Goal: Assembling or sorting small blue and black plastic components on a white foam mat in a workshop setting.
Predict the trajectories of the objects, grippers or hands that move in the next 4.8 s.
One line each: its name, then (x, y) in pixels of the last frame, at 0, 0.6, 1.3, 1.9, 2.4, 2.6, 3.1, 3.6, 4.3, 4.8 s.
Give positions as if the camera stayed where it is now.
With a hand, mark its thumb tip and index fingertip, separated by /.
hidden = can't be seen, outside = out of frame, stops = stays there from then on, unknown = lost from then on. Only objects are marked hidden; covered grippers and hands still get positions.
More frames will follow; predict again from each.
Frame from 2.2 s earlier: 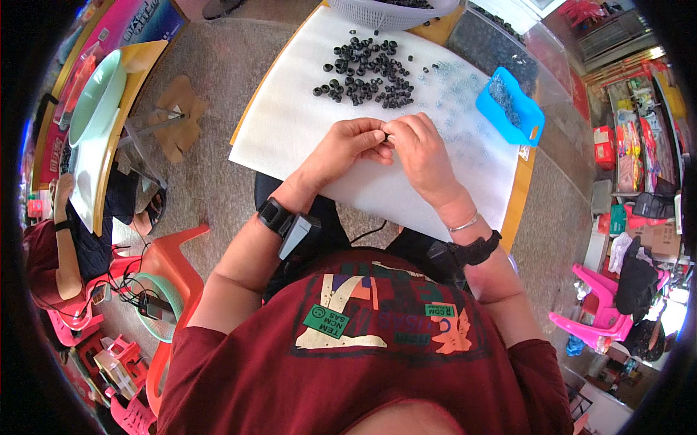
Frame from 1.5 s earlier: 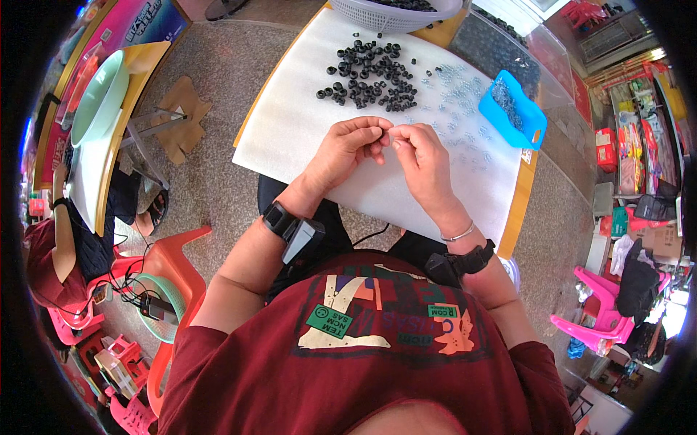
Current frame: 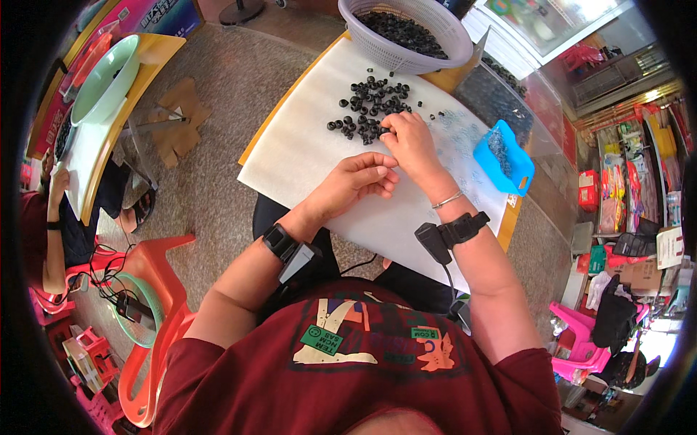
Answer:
black plastic cap: (384, 130) (385, 135) (386, 161) (384, 164) (386, 167) (387, 167) (390, 172) (394, 178) (385, 161) (382, 157)
left hand: (383, 167)/(395, 165) (380, 164)/(392, 161) (380, 159)/(388, 157) (377, 162)/(386, 158) (379, 164)/(390, 161) (379, 164)/(389, 160) (384, 170)/(393, 167) (390, 179)/(397, 176) (378, 159)/(389, 154) (374, 156)/(385, 152)
right hand: (385, 135)/(386, 128) (387, 139)/(385, 132) (395, 166)/(394, 161) (422, 170)/(423, 170) (417, 170)/(420, 171) (421, 174)/(425, 174) (403, 179)/(408, 180) (401, 185)/(408, 188) (396, 148)/(397, 144) (393, 165)/(391, 156)

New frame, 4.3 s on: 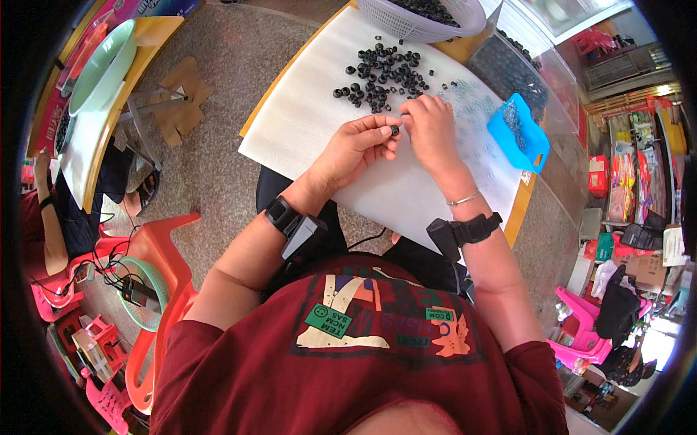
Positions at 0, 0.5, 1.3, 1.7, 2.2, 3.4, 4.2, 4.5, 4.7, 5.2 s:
left hand: (387, 128)/(399, 123) (383, 125)/(395, 121) (391, 137)/(401, 137) (396, 138)/(407, 138) (389, 137)/(404, 134) (387, 128)/(396, 145) (390, 130)/(403, 134) (392, 134)/(405, 135) (391, 132)/(403, 134) (383, 120)/(394, 121)
right hand: (406, 117)/(407, 113) (404, 134)/(401, 125) (410, 147)/(406, 138) (408, 145)/(404, 136) (410, 144)/(405, 131) (409, 148)/(411, 136) (515, 59)/(520, 49) (401, 96)/(399, 92) (387, 96)/(391, 96) (401, 116)/(401, 109)

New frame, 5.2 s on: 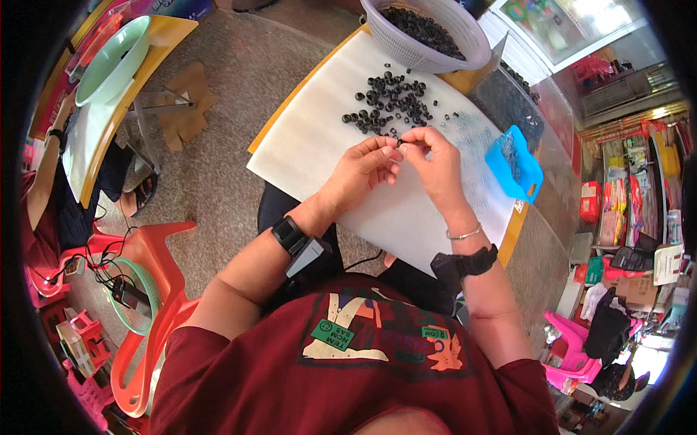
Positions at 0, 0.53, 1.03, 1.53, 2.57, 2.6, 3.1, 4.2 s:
black plastic cap: (399, 142) (394, 154) (393, 154) (392, 154) (401, 169) stops
left hand: (389, 147)/(400, 148) (387, 148)/(401, 148) (384, 150)/(396, 146) (385, 153)/(397, 149) (393, 165)/(404, 165) (392, 163)/(404, 163) (394, 163)/(407, 162) (400, 165)/(408, 164)
right hand: (407, 144)/(407, 137) (420, 177)/(420, 170) (455, 202)/(455, 197) (438, 213)/(442, 211) (413, 159)/(418, 164) (412, 153)/(417, 157) (405, 133)/(401, 125) (412, 174)/(412, 163)

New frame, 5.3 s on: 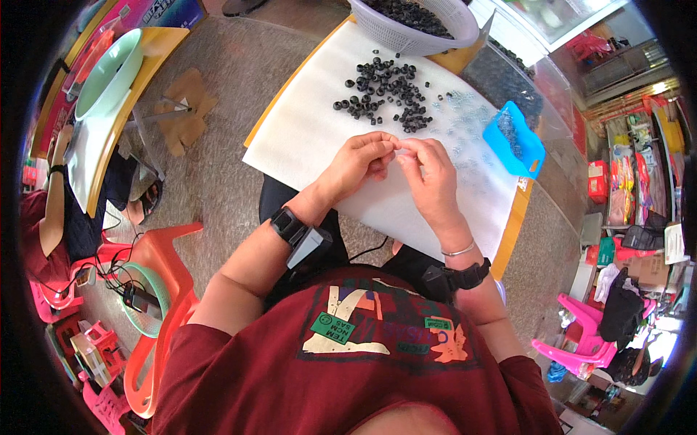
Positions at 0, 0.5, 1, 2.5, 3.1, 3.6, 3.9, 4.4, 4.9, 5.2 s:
black plastic cap: hidden hidden hidden (384, 136) (389, 142) (396, 149) (399, 155) (399, 158) (398, 152) (392, 146)
left hand: (388, 148)/(400, 145) (388, 146)/(400, 135) (392, 151)/(405, 153) (377, 136)/(391, 132) (379, 140)/(391, 136) (388, 146)/(398, 143) (395, 155)/(402, 153) (395, 155)/(404, 153) (393, 153)/(403, 150) (386, 145)/(395, 142)
right hand: (403, 160)/(405, 149) (471, 103)/(470, 94) (406, 106)/(402, 99) (460, 188)/(461, 183) (430, 182)/(433, 176) (413, 155)/(410, 146) (410, 160)/(408, 153) (406, 159)/(407, 159) (407, 152)/(411, 153) (400, 124)/(401, 123)

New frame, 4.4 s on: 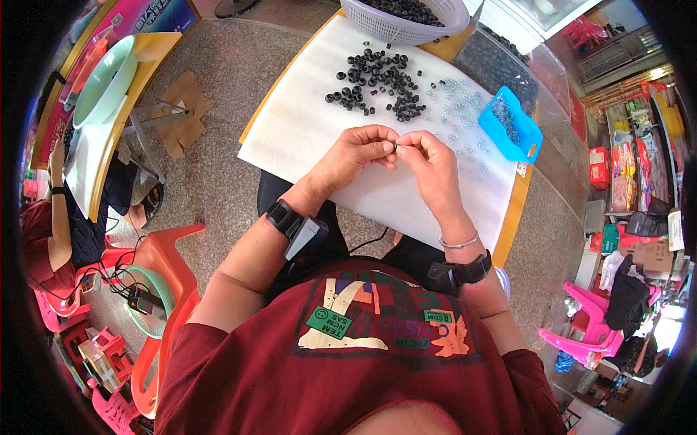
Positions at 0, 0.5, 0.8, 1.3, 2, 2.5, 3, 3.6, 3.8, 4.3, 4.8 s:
black plastic cap: (394, 147) (393, 141) (387, 135) (383, 133) (390, 138) (387, 140) (385, 142) (404, 137) (410, 135) hidden hidden
left hand: (390, 144)/(399, 142) (388, 142)/(398, 138) (380, 135)/(390, 131) (376, 132)/(386, 128) (381, 134)/(391, 131) (387, 145)/(397, 146) (381, 136)/(392, 141) (384, 145)/(391, 129) (383, 141)/(393, 128) (384, 140)/(398, 137) (391, 147)/(399, 151)
right hand: (401, 147)/(401, 148) (402, 141)/(406, 141) (395, 113)/(395, 112) (398, 111)/(401, 113) (399, 142)/(400, 135) (397, 155)/(400, 149) (400, 158)/(406, 152) (395, 154)/(396, 144) (417, 138)/(417, 130) (460, 75)/(460, 66) (363, 102)/(360, 96)

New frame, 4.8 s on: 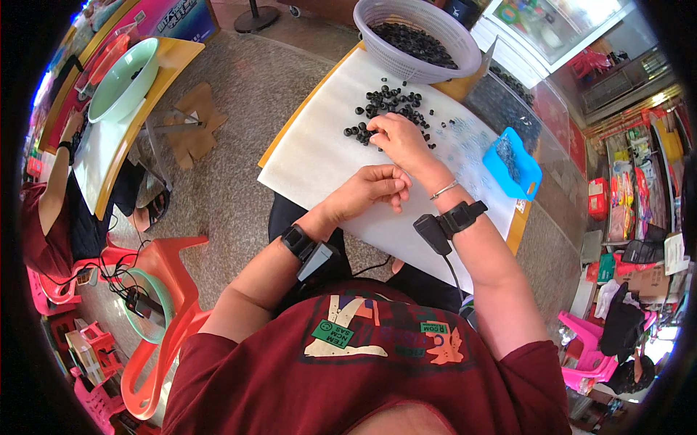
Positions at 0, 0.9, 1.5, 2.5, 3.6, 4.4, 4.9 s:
left hand: (402, 183)/(409, 187) (393, 169)/(401, 162) (391, 169)/(399, 165) (394, 174)/(403, 172) (389, 170)/(399, 165) (395, 171)/(404, 168) (399, 173)/(409, 176)
right hand: (378, 137)/(375, 131) (404, 173)/(404, 167) (445, 181)/(445, 177) (409, 179)/(409, 175) (412, 159)/(409, 157) (407, 176)/(411, 174) (405, 184)/(410, 182)

